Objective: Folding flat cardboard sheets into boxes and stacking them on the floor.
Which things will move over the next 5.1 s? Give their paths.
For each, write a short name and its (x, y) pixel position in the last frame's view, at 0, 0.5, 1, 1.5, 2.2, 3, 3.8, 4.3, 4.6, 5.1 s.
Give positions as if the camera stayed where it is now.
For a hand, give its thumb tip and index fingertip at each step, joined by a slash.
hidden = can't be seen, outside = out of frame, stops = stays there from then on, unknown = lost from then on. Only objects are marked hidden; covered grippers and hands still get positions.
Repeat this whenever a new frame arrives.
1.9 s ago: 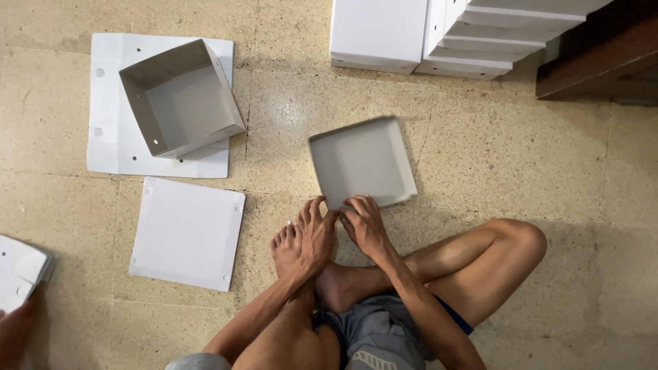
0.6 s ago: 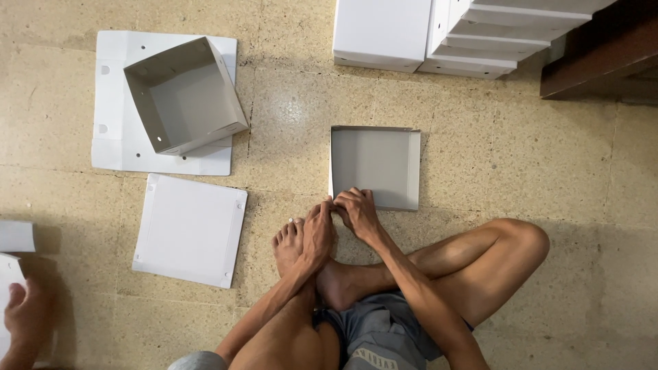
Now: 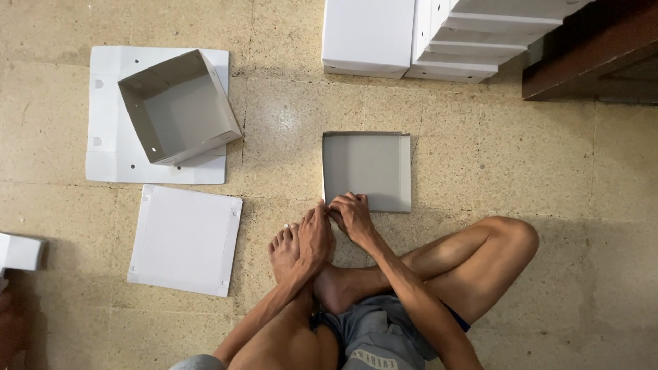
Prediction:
shallow gray cardboard box lid: (366, 172) (368, 172) (371, 170) (361, 171) (359, 172) (353, 187) (356, 201) (371, 207) stops
deep gray open cardboard box: (179, 109) (179, 109) (179, 109) (179, 109) (179, 109) (179, 109) (179, 109) (179, 109) (264, 77) (293, 137)
left hand: (314, 230)/(307, 219) (329, 217)/(327, 206) (391, 214)/(393, 211) (390, 210)/(389, 206) (389, 128)/(392, 126) (324, 143)/(329, 135) (319, 166)/(322, 159) (283, 125)/(285, 113) (271, 126)/(276, 128) (296, 188)/(308, 185)
right hand: (327, 211)/(330, 214) (378, 215)/(382, 197) (421, 212)/(416, 204) (403, 211)/(404, 203) (402, 210)/(404, 203) (403, 164)/(400, 159) (397, 172)/(399, 167) (414, 179)/(414, 177) stops

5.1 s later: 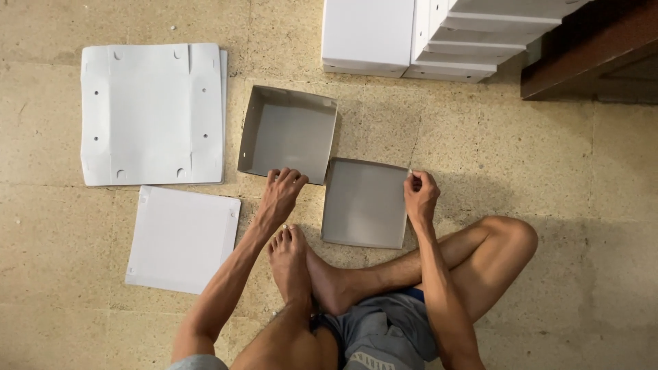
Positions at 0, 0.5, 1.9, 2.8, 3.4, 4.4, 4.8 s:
shallow gray cardboard box lid: (366, 203) (365, 202) (360, 204) (359, 205) (356, 205) stops
left hand: (292, 187)/(303, 183) (380, 199)/(384, 192) (398, 178)/(399, 176) (396, 177)/(397, 179) stops
right hand: (411, 176)/(411, 175) (411, 176)/(410, 180) (408, 176)/(403, 178) (405, 175)/(402, 179) (402, 174)/(399, 180) (398, 178)/(398, 180) (397, 177)/(396, 179)

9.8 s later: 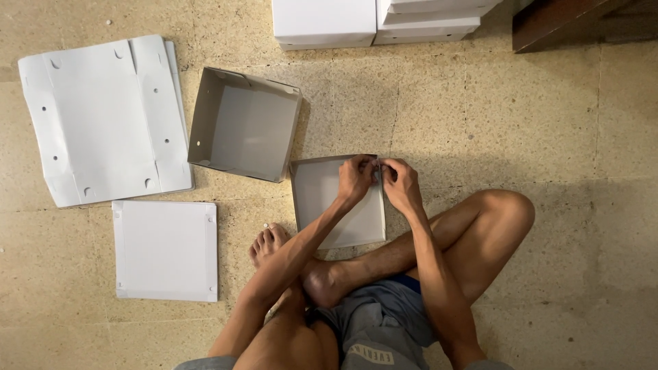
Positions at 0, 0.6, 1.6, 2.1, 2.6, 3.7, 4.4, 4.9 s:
shallow gray cardboard box lid: (337, 201) (338, 202) (355, 202) (354, 199) (355, 197) (352, 193) stops
left hand: (374, 163)/(376, 165) (373, 165)/(375, 166) (314, 171)/(309, 157) (305, 167)/(311, 144) (307, 166)/(318, 150) (310, 159)/(321, 150) (310, 158)/(321, 148) (309, 156)/(320, 144)
right hand: (386, 167)/(379, 163) (382, 163)/(380, 161) (393, 160)/(394, 166) (394, 158)/(388, 144) (396, 156)/(385, 149) (396, 152)/(383, 151) (394, 154)/(394, 148) (396, 145)/(394, 163)

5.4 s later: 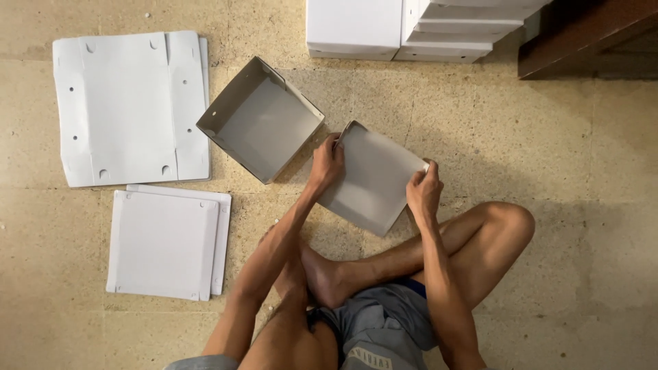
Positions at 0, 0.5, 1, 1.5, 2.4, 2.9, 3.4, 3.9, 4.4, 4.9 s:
shallow gray cardboard box lid: (370, 178) (359, 187) (360, 158) (353, 148) (340, 140) (337, 134) stops
left hand: (341, 145)/(345, 137) (359, 139)/(358, 144) (402, 144)/(407, 138) (385, 199)/(379, 189) (375, 184)/(372, 187) (367, 181)/(368, 181) (369, 181)/(369, 180) (368, 183)/(370, 181) (367, 187)/(370, 181) (369, 180)/(368, 178)
right hand: (421, 169)/(420, 164) (417, 169)/(423, 155) (415, 156)/(412, 150) (391, 179)/(389, 179) (380, 177)/(378, 180) (378, 179)/(373, 178) stops

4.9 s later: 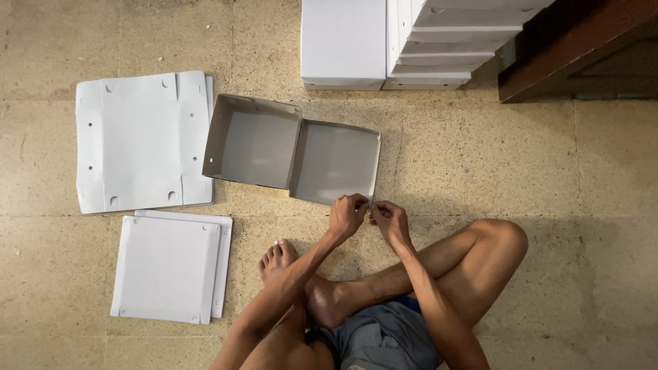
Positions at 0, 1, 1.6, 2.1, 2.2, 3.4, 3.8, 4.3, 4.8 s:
shallow gray cardboard box lid: (336, 164) (334, 164) (338, 170) (350, 183) (348, 185) (346, 184) (347, 180) (355, 175) (352, 171)
left hand: (366, 206)/(366, 205) (361, 208)/(360, 208) (346, 196)/(350, 190) (296, 250)/(286, 245) (294, 253)/(284, 245) (312, 224)/(297, 210) (314, 219)/(311, 207) (311, 206)/(312, 195) (327, 210)/(300, 196)
right hand: (374, 208)/(371, 208) (369, 208)/(367, 212) (372, 207)/(374, 216) (386, 217)/(391, 224) (385, 218)/(388, 226) (376, 227)/(397, 225) (376, 218)/(391, 219) (374, 224)/(389, 223) (418, 195)/(426, 164)

